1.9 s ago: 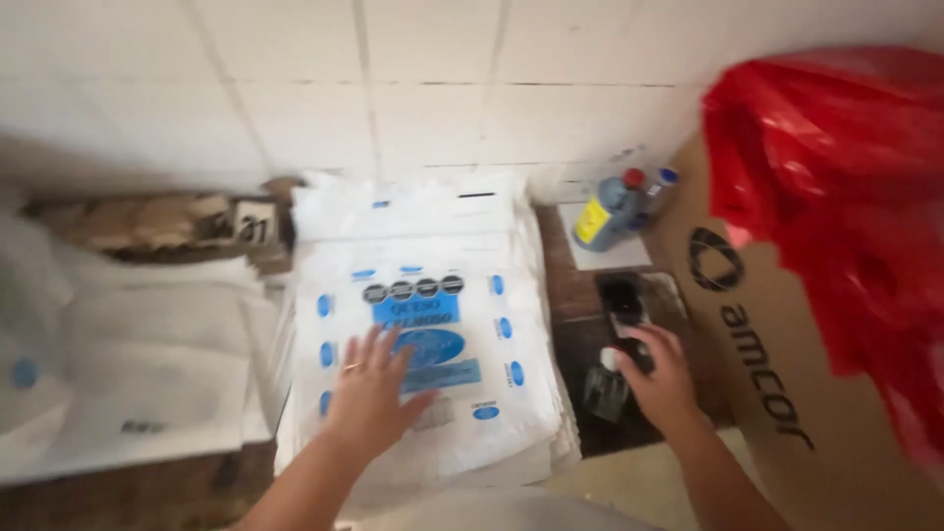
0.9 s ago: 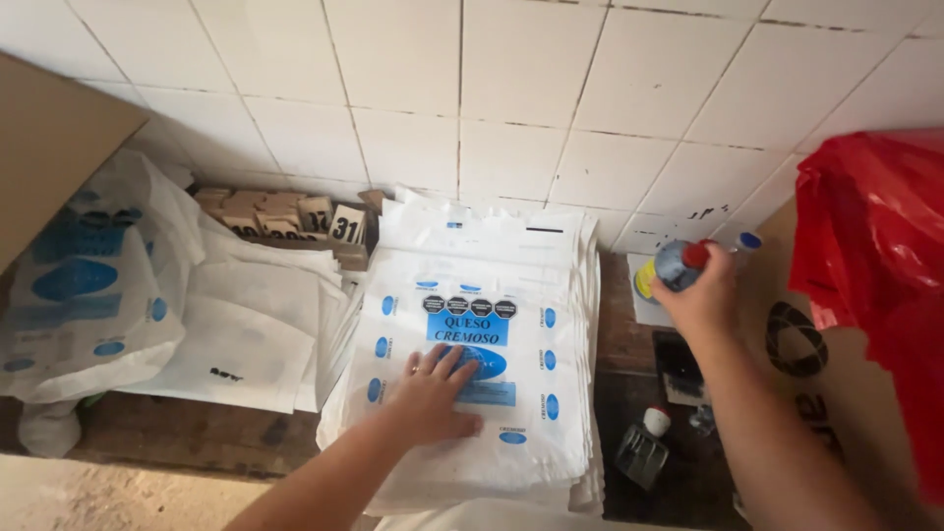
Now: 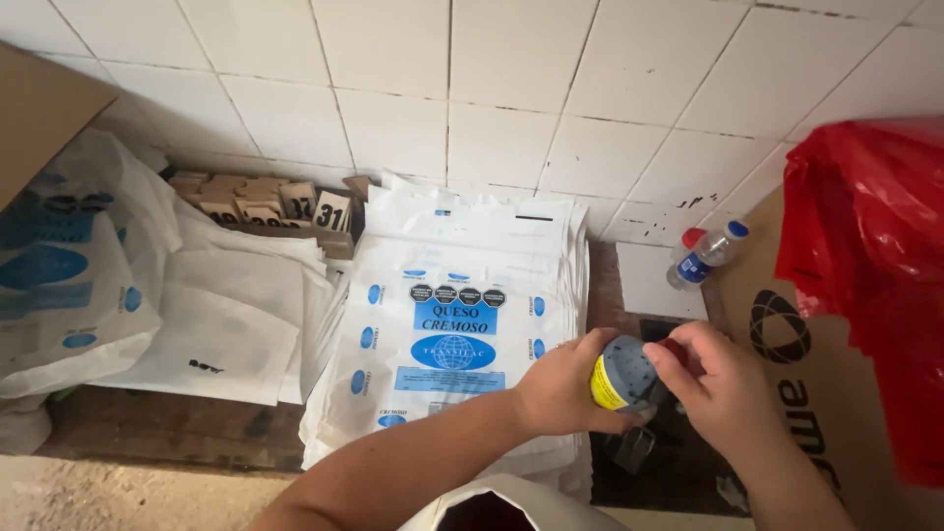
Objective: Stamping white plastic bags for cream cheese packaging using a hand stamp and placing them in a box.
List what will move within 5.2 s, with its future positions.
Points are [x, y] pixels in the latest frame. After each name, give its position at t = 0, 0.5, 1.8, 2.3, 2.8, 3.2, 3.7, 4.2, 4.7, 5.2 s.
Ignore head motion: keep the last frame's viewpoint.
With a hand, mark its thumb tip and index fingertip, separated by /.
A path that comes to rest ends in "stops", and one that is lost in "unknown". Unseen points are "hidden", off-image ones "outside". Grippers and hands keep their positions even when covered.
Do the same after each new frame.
ink bottle with yellow label: [624, 375] [612, 354] [633, 366] [613, 354] [619, 348] [608, 359] [614, 359] [615, 363] [613, 364] [607, 368]
red ink bottle cap: [671, 353] [659, 337] [684, 353] [660, 324] hidden hidden hidden hidden hidden [747, 331]
left hand: [640, 421]/[622, 341] [589, 403]/[604, 298] [306, 169]/[326, 156] [518, 350]/[553, 275] [614, 396]/[621, 307] [594, 401]/[616, 327] [606, 402]/[615, 313] [608, 409]/[615, 321] [612, 407]/[614, 322] [609, 411]/[610, 329]
right hand: [654, 355]/[672, 356] [601, 383]/[632, 322] [617, 385]/[656, 331] [596, 369]/[648, 331] [661, 335]/[681, 347] [655, 338]/[667, 344] [663, 345]/[670, 345] [660, 356]/[678, 362] [651, 353]/[665, 360] [730, 352]/[737, 326]

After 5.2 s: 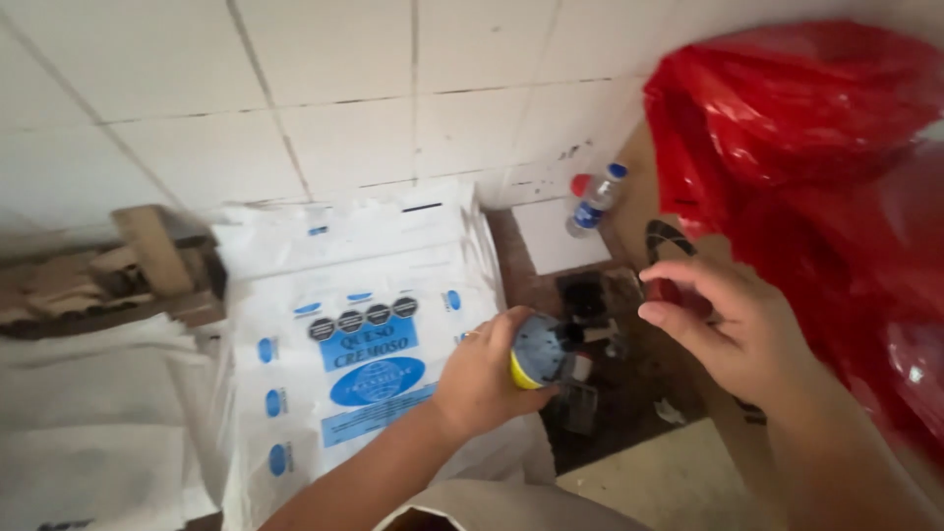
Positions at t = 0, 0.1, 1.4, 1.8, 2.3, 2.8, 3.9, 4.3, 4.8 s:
ink bottle with yellow label: [538, 353] [537, 351] [537, 349] [537, 349] [540, 351] [536, 348] [494, 330] stops
red ink bottle cap: [659, 292] [688, 294] [709, 322] [709, 318] [705, 327] [700, 319] [638, 272] stops
left hand: [552, 394]/[530, 312] [553, 390]/[530, 311] [552, 387]/[528, 311] [552, 388]/[525, 309] [556, 390]/[531, 312] [553, 388]/[525, 314] [527, 366]/[477, 300] stops
right hand: [648, 313]/[648, 284] [674, 314]/[674, 282] [698, 344]/[692, 299] [701, 335]/[696, 297] [692, 347]/[686, 305] [687, 340]/[685, 295] [629, 279]/[628, 258] stops

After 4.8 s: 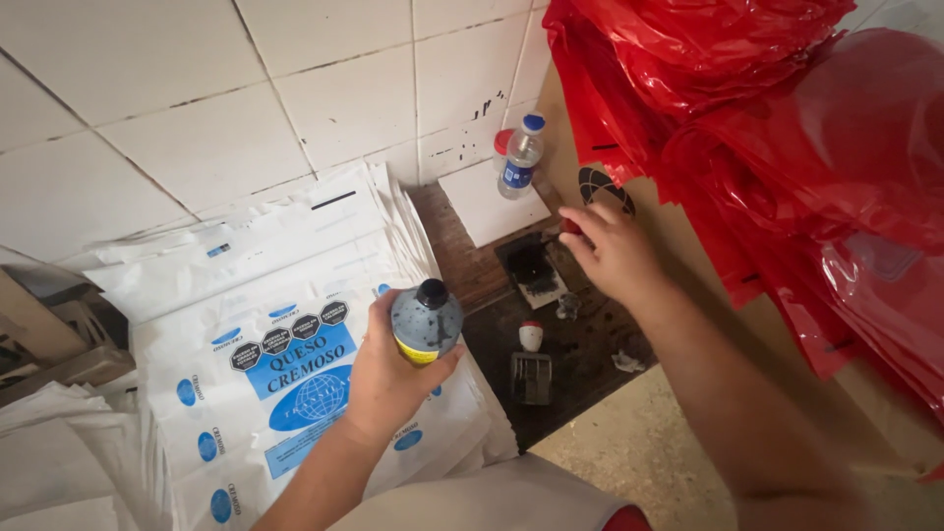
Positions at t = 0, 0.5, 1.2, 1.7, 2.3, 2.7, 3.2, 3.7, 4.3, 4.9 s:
ink bottle with yellow label: [425, 324] [438, 327] [458, 332] [463, 330] [467, 335] [465, 297] [487, 186] stops
red ink bottle cap: [571, 227] [596, 213] [480, 323] [490, 311] [501, 324] [481, 259] [496, 145] stops
hand stamp with red and white handle: [531, 366] [531, 366] [531, 366] [531, 366] [531, 366] [531, 366] [531, 366] [528, 365] [559, 245] [528, 246]
left hand: [460, 358]/[400, 297] [466, 365]/[410, 295] [479, 367]/[437, 299] [471, 366]/[437, 292] [465, 367]/[449, 298] [479, 364]/[418, 271] [395, 449]/[389, 408] [406, 457]/[378, 399] stops
right hand: [562, 238]/[560, 213] [581, 236]/[586, 190] [500, 333]/[464, 311] [495, 331]/[479, 305] [507, 276]/[534, 348] [454, 341]/[455, 276] [464, 201]/[503, 165] [516, 348]/[536, 336] [566, 251]/[570, 217] [532, 249]/[533, 219]

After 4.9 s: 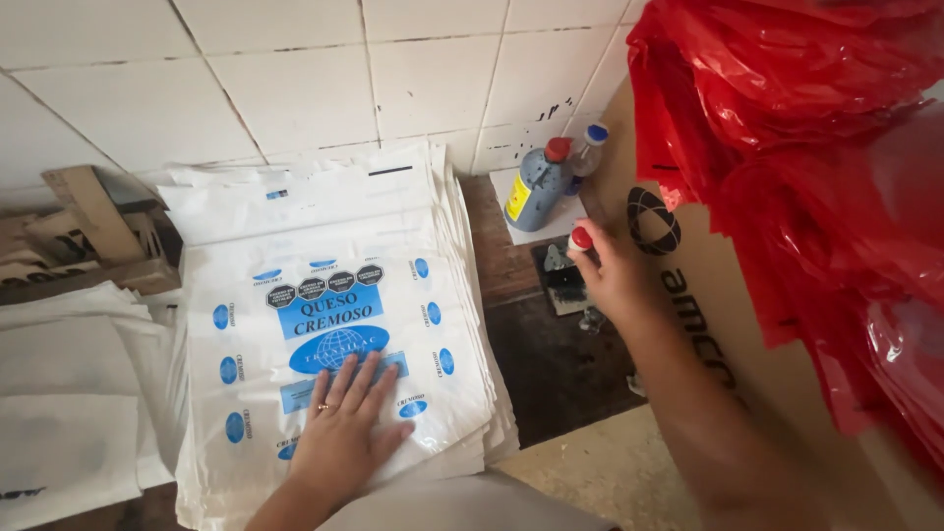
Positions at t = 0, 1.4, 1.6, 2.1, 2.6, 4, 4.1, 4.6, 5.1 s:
hand stamp with red and white handle: [568, 251] [376, 347] [312, 378] [285, 387] [341, 353] [327, 389] [360, 377] [381, 366] [439, 372]
left hand: [411, 425]/[393, 365] [376, 436]/[360, 356] [371, 437]/[358, 357] [368, 439]/[354, 357] [353, 465]/[358, 409] [308, 422]/[305, 414] [307, 426]/[305, 414] [348, 495]/[363, 451] [368, 458]/[364, 444]
right hand: [572, 255]/[579, 226] [439, 325]/[453, 298] [389, 375]/[398, 327] [369, 386]/[376, 344] [450, 344]/[473, 305] [405, 388]/[429, 346] [441, 352]/[459, 325] [462, 338]/[448, 327] [518, 343]/[503, 322]

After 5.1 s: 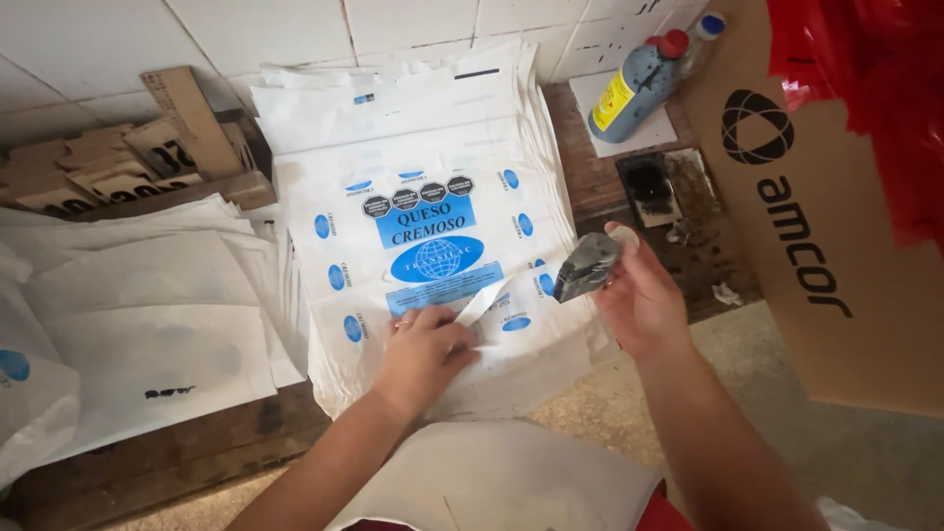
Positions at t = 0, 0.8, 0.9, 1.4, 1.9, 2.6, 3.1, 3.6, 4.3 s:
hand stamp with red and white handle: [593, 263] [490, 289] [500, 274] [592, 259] [511, 285] [568, 293] [509, 265] [600, 259] [511, 289]
left hand: [472, 357]/[468, 345] [429, 323]/[434, 316] [455, 346]/[469, 331] [451, 328]/[451, 321] [475, 387]/[489, 351] [437, 320]/[433, 308] [439, 345]/[467, 323] [463, 343]/[461, 333] [467, 349]/[468, 327]
right hand: [629, 245]/[609, 225] [495, 296]/[501, 261] [496, 278]/[502, 240] [614, 257]/[628, 216] [510, 293]/[506, 257] [585, 296]/[589, 255] [513, 271]/[513, 236] [618, 261]/[633, 220] [506, 297]/[513, 264]

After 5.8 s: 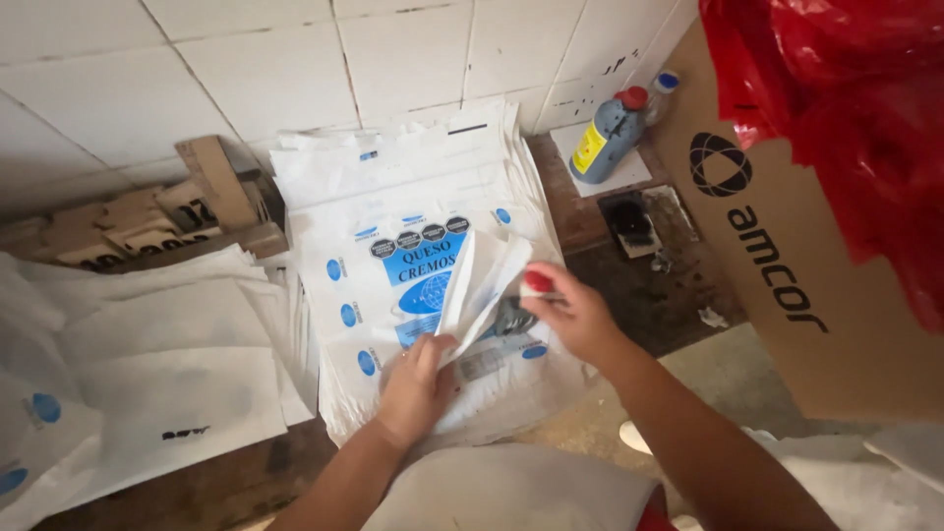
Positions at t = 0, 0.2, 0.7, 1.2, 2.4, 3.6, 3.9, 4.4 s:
hand stamp with red and white handle: [522, 301] [569, 290] [690, 267] [653, 199] [648, 274] [524, 318] [499, 323] [585, 285]
left hand: [447, 368]/[452, 344] [444, 362]/[452, 351] [460, 368]/[464, 359] [458, 372]/[470, 366] [465, 377]/[459, 381] [426, 358]/[436, 366] [445, 366]/[442, 345] [479, 407]/[457, 362]
right hand: [527, 306]/[526, 272] [587, 287]/[596, 257] [709, 271]/[735, 246] [663, 195]/[671, 166] [677, 270]/[677, 242] [522, 331]/[527, 291] [500, 335]/[497, 300] [610, 283]/[616, 244]

